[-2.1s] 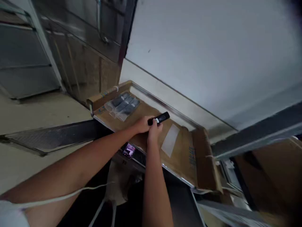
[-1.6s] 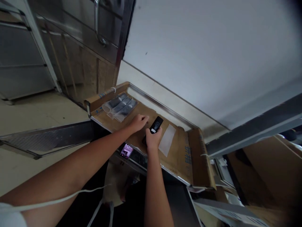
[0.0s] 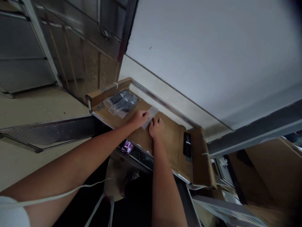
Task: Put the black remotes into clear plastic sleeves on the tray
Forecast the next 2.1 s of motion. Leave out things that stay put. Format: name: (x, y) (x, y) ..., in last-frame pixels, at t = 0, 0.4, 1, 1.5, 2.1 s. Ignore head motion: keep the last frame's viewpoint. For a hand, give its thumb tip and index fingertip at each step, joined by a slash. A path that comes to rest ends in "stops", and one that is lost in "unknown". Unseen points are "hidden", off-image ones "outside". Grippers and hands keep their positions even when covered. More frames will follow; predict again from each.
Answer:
black remote: (129, 105) (129, 105) (134, 109) (134, 145) (138, 178)
clear plastic sleeve: (127, 108) (127, 108) (133, 110) (135, 142) (140, 177)
left hand: (148, 113)/(148, 118) (142, 114)/(143, 112) (134, 118)/(132, 108) (129, 157)/(133, 147) (126, 191)/(135, 185)

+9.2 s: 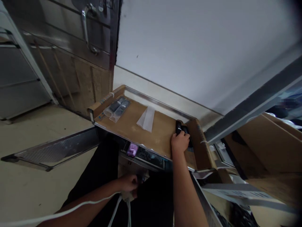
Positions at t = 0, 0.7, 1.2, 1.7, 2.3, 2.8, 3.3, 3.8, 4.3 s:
right hand: (177, 134)/(180, 133) (180, 138)/(184, 136) (168, 134)/(168, 135) (169, 133)/(169, 135) stops

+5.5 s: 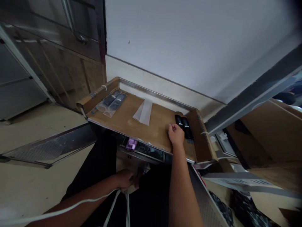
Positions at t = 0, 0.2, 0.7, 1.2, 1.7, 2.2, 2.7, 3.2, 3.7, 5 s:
black remote: (117, 102) (117, 102) (117, 102) (117, 102) (117, 102) (117, 102) (121, 101) (127, 105) (126, 105) (167, 131)
clear plastic sleeve: (114, 105) (114, 105) (114, 105) (114, 105) (114, 105) (114, 105) (120, 103) (125, 107) (125, 106) (163, 135)
right hand: (170, 125)/(170, 130) (170, 125)/(170, 129) (170, 125)/(170, 130) (169, 124)/(170, 129) (169, 125)/(170, 129) (169, 125)/(170, 129) (170, 125)/(170, 130) (170, 125)/(170, 130) (171, 125)/(170, 130) (182, 123)/(179, 129)

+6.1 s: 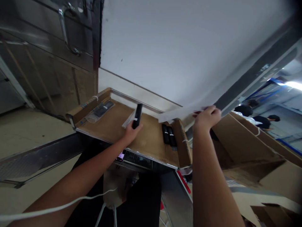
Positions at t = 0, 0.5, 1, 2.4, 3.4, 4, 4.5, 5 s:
black remote: (137, 117) (115, 115) (114, 113) (118, 116) (120, 118) stops
clear plastic sleeve: hidden (148, 113) hidden (134, 121) stops
left hand: (142, 126)/(138, 126) (115, 123)/(112, 122) (115, 122)/(111, 122) (116, 125)/(113, 123) (117, 126)/(114, 124) (117, 126)/(114, 124) (118, 125)/(114, 124) (120, 127)/(115, 123)

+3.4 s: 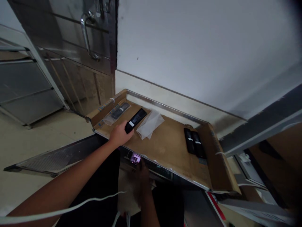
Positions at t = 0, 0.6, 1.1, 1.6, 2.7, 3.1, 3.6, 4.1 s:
black remote: (135, 121) (136, 121) (136, 120) (136, 121) (182, 131) (183, 134) stops
left hand: (133, 130)/(130, 127) (133, 130)/(130, 127) (133, 129)/(130, 127) (136, 131)/(131, 127) (135, 134)/(134, 130) (135, 135)/(134, 130) (135, 135)/(133, 132) (135, 134)/(133, 133)

